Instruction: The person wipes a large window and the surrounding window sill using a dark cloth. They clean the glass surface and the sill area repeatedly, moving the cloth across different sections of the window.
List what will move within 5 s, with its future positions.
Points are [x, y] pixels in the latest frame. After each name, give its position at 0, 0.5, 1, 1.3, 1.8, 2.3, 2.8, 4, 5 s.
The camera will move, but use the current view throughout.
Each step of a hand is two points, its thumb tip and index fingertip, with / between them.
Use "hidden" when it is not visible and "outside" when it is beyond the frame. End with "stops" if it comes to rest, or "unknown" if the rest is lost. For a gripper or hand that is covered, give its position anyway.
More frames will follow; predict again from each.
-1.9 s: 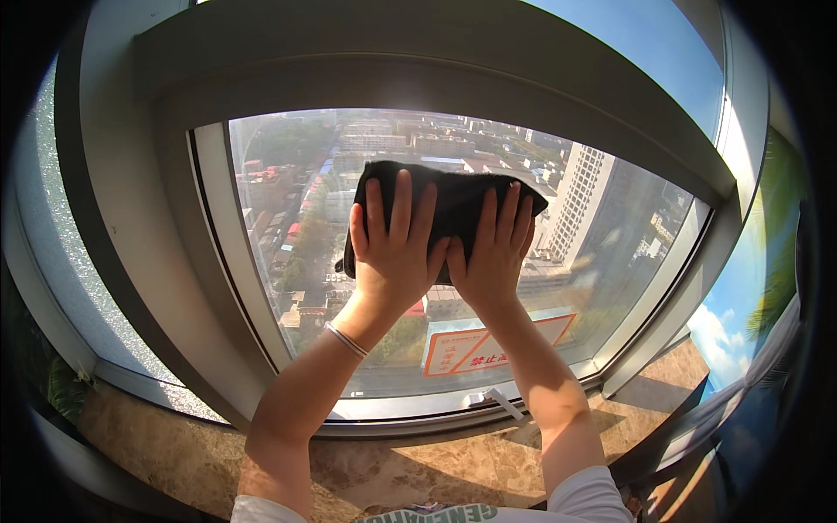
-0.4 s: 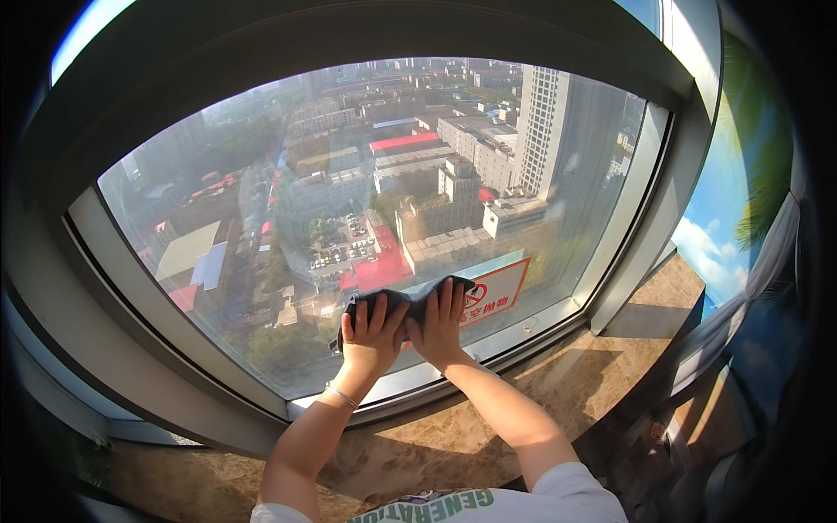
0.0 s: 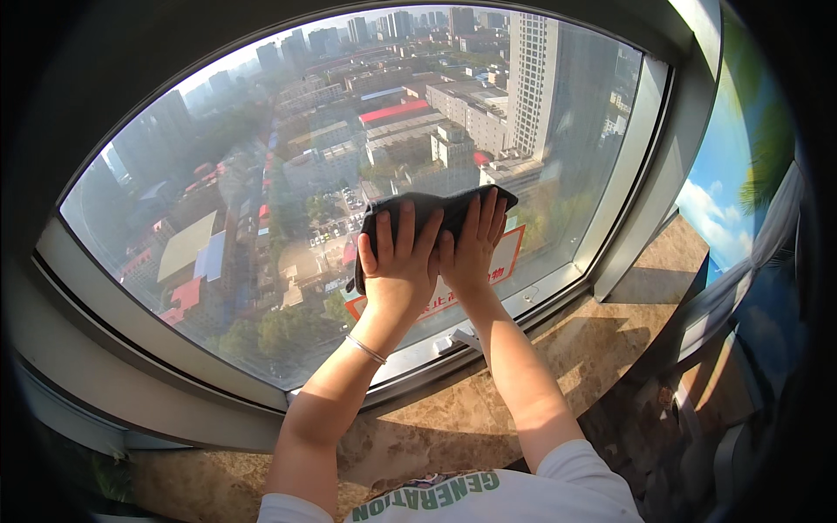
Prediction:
dark cleaning cloth: [435, 233] [452, 201] [411, 202] [411, 250] [331, 103] [171, 209] [372, 113] [70, 242] [137, 285]
left hand: [431, 251]/[432, 217] [450, 223]/[459, 187] [414, 226]/[409, 188] [402, 279]/[404, 247] [331, 138]/[306, 83] [192, 227]/[142, 209] [359, 146]/[338, 88] [113, 277]/[67, 269] [219, 317]/[172, 311]
right hand: [438, 235]/[471, 198] [456, 209]/[497, 173] [420, 202]/[433, 159] [408, 268]/[420, 222] [347, 111]/[363, 39] [188, 223]/[159, 193] [382, 129]/[408, 66] [90, 253]/[61, 227] [138, 302]/[101, 277]

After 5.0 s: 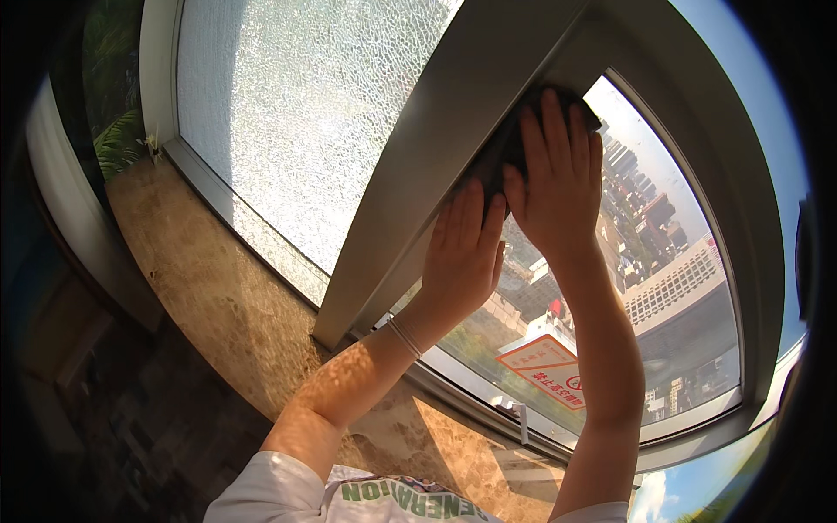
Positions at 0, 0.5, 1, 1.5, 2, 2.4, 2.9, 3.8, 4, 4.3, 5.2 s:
dark cleaning cloth: [517, 157] [400, 309] [456, 240] [485, 190] [379, 310] [373, 337] [464, 387] [451, 383] [465, 402] [485, 420] [462, 424]
left hand: [503, 246]/[498, 200] [403, 346]/[394, 322] [443, 301]/[432, 270] [460, 271]/[449, 221] [384, 350]/[380, 322] [376, 363]/[370, 337] [448, 397]/[457, 379] [434, 394]/[446, 369] [449, 413]/[465, 391] [461, 427]/[478, 405] [446, 435]/[457, 413]
right hand: [511, 167]/[525, 117] [406, 324]/[392, 304] [442, 245]/[462, 204] [481, 183]/[538, 147] [369, 320]/[405, 292] [365, 350]/[393, 332] [456, 395]/[483, 394] [446, 398]/[466, 391] [455, 419]/[473, 411] [486, 434]/[509, 426] [465, 431]/[482, 426]

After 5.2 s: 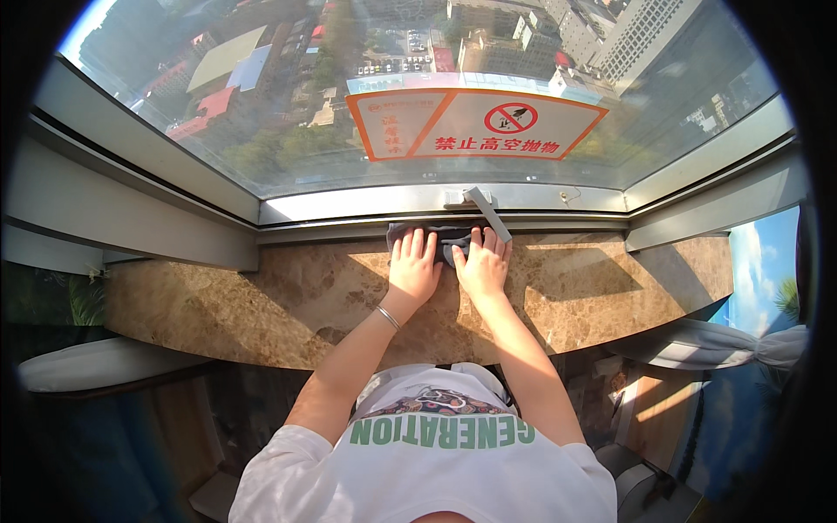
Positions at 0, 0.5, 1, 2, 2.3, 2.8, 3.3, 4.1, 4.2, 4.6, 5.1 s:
dark cleaning cloth: [447, 242] [386, 242] [480, 236] [540, 245] [478, 255] [567, 252] [529, 264] [588, 268] [591, 287] [550, 311] [588, 282]
left hand: [438, 264]/[431, 234] [382, 257]/[371, 230] [467, 258]/[466, 226] [528, 268]/[529, 241] [470, 276]/[458, 259] [559, 270]/[564, 247] [525, 292]/[523, 265] [583, 285]/[587, 263] [584, 305]/[590, 283] [542, 336]/[546, 309] [582, 301]/[586, 275]
right hand: [455, 248]/[476, 231] [391, 260]/[395, 232] [486, 249]/[493, 224] [532, 258]/[550, 230] [487, 278]/[491, 252] [571, 258]/[582, 235] [531, 277]/[541, 246] [587, 275]/[601, 254] [588, 294]/[604, 274] [550, 322]/[564, 295] [586, 289]/[600, 267]

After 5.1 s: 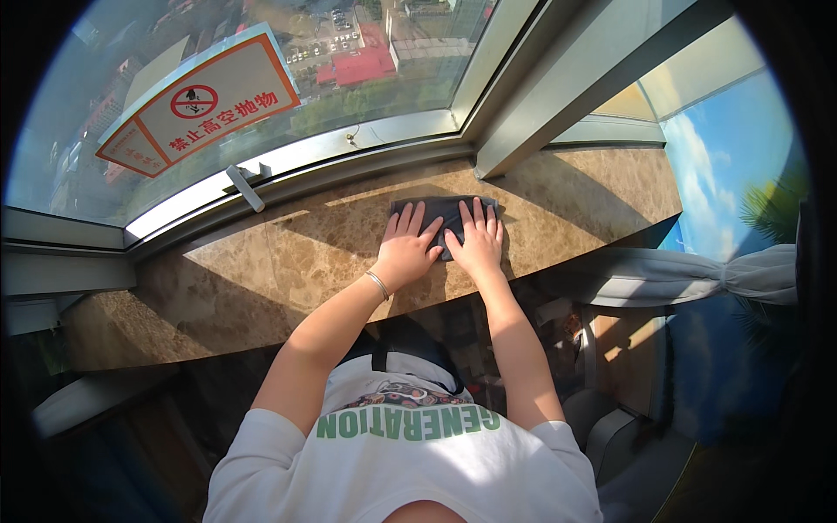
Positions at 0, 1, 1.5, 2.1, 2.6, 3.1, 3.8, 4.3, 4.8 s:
dark cleaning cloth: [446, 225] [241, 260] [329, 220] [297, 233] [209, 268] [238, 320] [231, 328] [215, 333] [363, 290]
left hand: [439, 249]/[438, 217] [244, 279]/[227, 258] [325, 238]/[311, 209] [288, 244]/[276, 219] [208, 278]/[192, 259] [248, 337]/[224, 321] [238, 350]/[216, 325] [230, 355]/[201, 321] [364, 322]/[349, 275]
right hand: [448, 233]/[463, 204] [246, 266]/[241, 234] [335, 227]/[341, 194] [308, 244]/[310, 211] [215, 275]/[209, 244] [254, 331]/[238, 303] [248, 348]/[230, 312] [231, 355]/[214, 320] [367, 314]/[373, 273]

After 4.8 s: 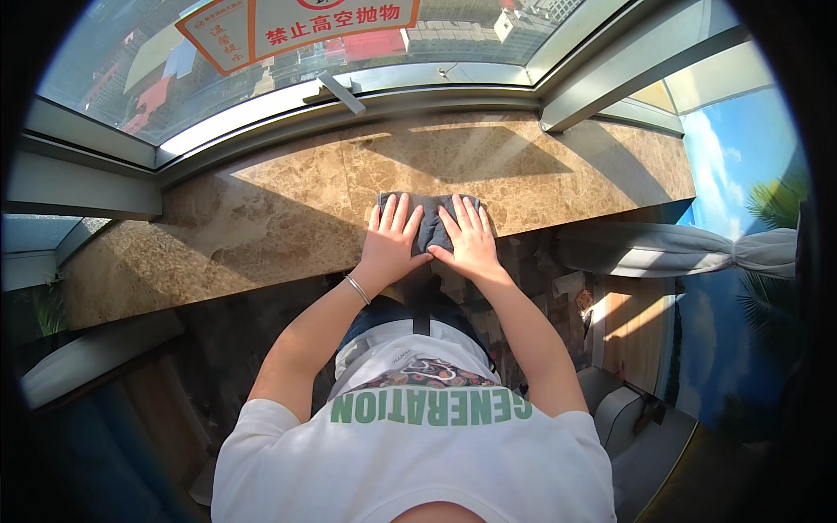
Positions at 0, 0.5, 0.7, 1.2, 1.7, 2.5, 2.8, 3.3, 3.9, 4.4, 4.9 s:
dark cleaning cloth: [430, 224] [545, 214] [523, 207] [403, 197] [364, 82] [347, 99] [339, 42] outside outside outside hidden
left hand: [427, 257]/[420, 206] [537, 238]/[538, 204] [519, 233]/[514, 201] [396, 197]/[388, 178] [356, 94]/[344, 72] [358, 126]/[341, 106] [345, 69]/[312, 49] outside outside outside unknown
right hand: [431, 249]/[441, 207] [542, 222]/[558, 199] [520, 219]/[535, 193] [417, 197]/[410, 179] [384, 97]/[388, 66] [360, 125]/[349, 105] [358, 70]/[350, 39] outside outside outside unknown

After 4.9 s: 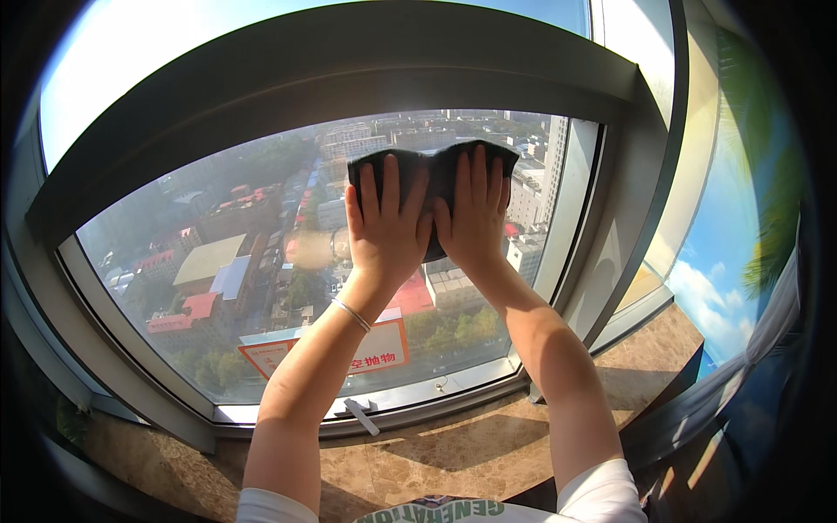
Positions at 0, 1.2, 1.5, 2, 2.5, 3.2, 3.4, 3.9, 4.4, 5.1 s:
dark cleaning cloth: [433, 192] [502, 161] [490, 254] [459, 271] [407, 325] [334, 302] [386, 344] [465, 257] [467, 318] [469, 357]
left hand: [426, 215]/[421, 173] [500, 169]/[501, 135] [485, 270]/[489, 241] [449, 289]/[450, 259] [402, 347]/[389, 325] [322, 316]/[287, 298] [386, 364]/[353, 347] [459, 282]/[448, 249] [459, 338]/[462, 313] [453, 370]/[462, 349]
right hand: [436, 204]/[462, 157] [498, 165]/[523, 126] [485, 261]/[504, 229] [456, 281]/[474, 243] [406, 338]/[400, 312] [331, 316]/[313, 293] [391, 356]/[372, 341] [464, 263]/[479, 227] [463, 326]/[480, 296] [465, 363]/[484, 338]

